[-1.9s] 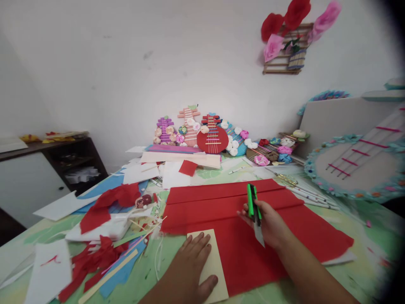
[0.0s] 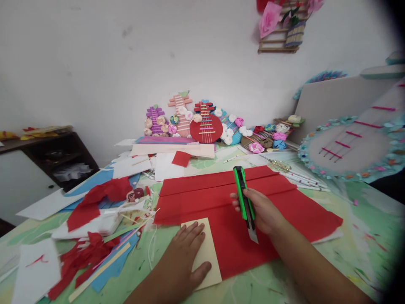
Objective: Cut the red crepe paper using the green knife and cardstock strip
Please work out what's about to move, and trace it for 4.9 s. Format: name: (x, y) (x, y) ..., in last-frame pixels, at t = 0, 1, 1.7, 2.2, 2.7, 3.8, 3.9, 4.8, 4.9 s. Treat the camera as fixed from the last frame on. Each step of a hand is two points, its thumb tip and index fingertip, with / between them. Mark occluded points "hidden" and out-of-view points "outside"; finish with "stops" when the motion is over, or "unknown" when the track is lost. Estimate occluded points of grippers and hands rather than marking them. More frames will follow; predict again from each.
green utility knife: (244, 198) (249, 199) (252, 197) (253, 195) (253, 192) (254, 205) (255, 206) (242, 227) (243, 228)
left hand: (203, 262)/(207, 235) (204, 262)/(207, 235) (204, 263)/(207, 235) (204, 262)/(207, 234) (204, 264)/(207, 235) (205, 262)/(205, 236) (205, 263)/(205, 235) (208, 249)/(212, 236) (206, 245)/(212, 237)
right hand: (242, 190)/(240, 193) (247, 188)/(246, 197) (252, 185)/(250, 196) unknown

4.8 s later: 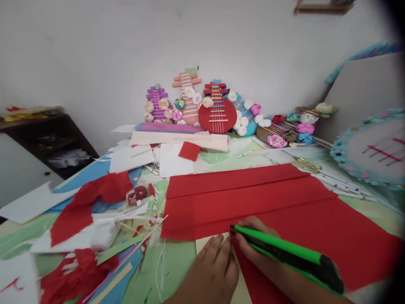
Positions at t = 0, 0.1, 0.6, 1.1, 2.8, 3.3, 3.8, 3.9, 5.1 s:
green utility knife: (282, 254) (284, 257) (280, 255) (269, 253) (274, 248) (265, 241) (271, 241) (273, 241) (275, 236)
left hand: (232, 276)/(235, 255) (230, 270)/(234, 257) (229, 273)/(234, 255) outside/(236, 253) outside/(238, 255) outside/(238, 255) outside/(239, 257) outside/(239, 256) outside/(239, 260)
right hand: (236, 236)/(237, 235) (235, 235)/(237, 236) (234, 236)/(239, 242) (237, 246)/(243, 245) (240, 241)/(246, 245) (235, 237)/(242, 239) unknown

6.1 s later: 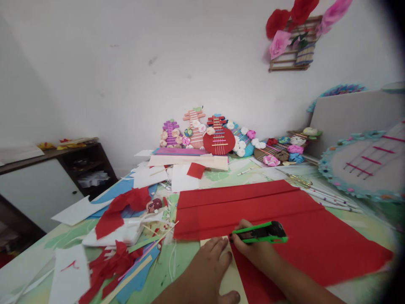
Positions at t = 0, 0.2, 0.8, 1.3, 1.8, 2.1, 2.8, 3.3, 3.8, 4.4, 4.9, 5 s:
green utility knife: (259, 234) (259, 234) (261, 232) (257, 236) (259, 234) (257, 237) (259, 231) (259, 233) (257, 242) (268, 246) (264, 261) (265, 263)

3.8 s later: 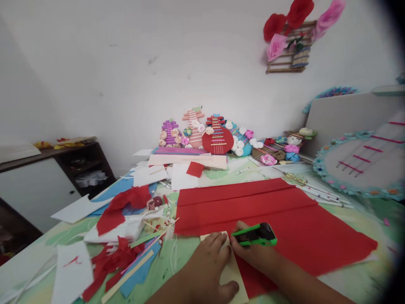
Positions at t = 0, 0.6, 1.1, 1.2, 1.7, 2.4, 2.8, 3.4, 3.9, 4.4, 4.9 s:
green utility knife: (254, 236) (265, 239) (261, 253) (262, 254) (266, 251) (265, 244) (265, 245) (262, 242) (272, 227) (271, 230) (274, 228)
cream cardstock strip: (222, 268) (222, 268) (222, 268) (222, 268) (222, 268) (222, 268) (222, 268) (222, 268) (222, 268) (219, 277) (220, 279)
left hand: (239, 291)/(232, 244) (238, 291)/(233, 247) (238, 290)/(231, 243) (239, 290)/(231, 242) (238, 291)/(231, 243) (239, 291)/(231, 243) (239, 290)/(231, 242) (238, 289)/(231, 242) (236, 285)/(231, 244) (228, 248)/(230, 245) (234, 268)/(231, 240)
right hand: (233, 237)/(239, 240) (237, 235)/(242, 241) (236, 244)/(242, 250) (236, 244)/(241, 249) (237, 240)/(243, 247) (236, 237)/(242, 243) (235, 239)/(239, 244) (235, 238)/(240, 242) (242, 228)/(248, 235) (241, 233)/(244, 234) (242, 227)/(246, 233)

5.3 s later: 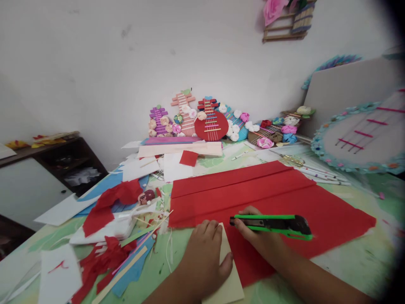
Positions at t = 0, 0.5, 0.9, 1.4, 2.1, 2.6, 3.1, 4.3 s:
green utility knife: (272, 225) (272, 221) (273, 218) (271, 216) (268, 215) (269, 214) (269, 213) (271, 217)
left hand: (229, 254)/(223, 226) (230, 252)/(225, 225) (236, 273)/(222, 230) (213, 226)/(217, 227) (216, 221)/(218, 223) (229, 254)/(215, 221) (225, 241)/(220, 226) (203, 251)/(198, 245)

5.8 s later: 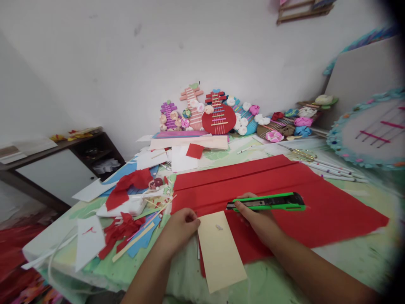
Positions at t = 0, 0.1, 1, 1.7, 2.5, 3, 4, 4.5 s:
green utility knife: (267, 203) (267, 202) (268, 201) (268, 202) (268, 202) (269, 202) (260, 207) (255, 209)
cream cardstock strip: (220, 249) (217, 242) stops
left hand: (196, 220)/(197, 223) (195, 214)/(196, 218) (223, 228)/(218, 210) (222, 224)/(217, 211) (220, 222)/(217, 214) (220, 221)/(217, 213) (222, 222)/(222, 215) (222, 223)/(223, 215)

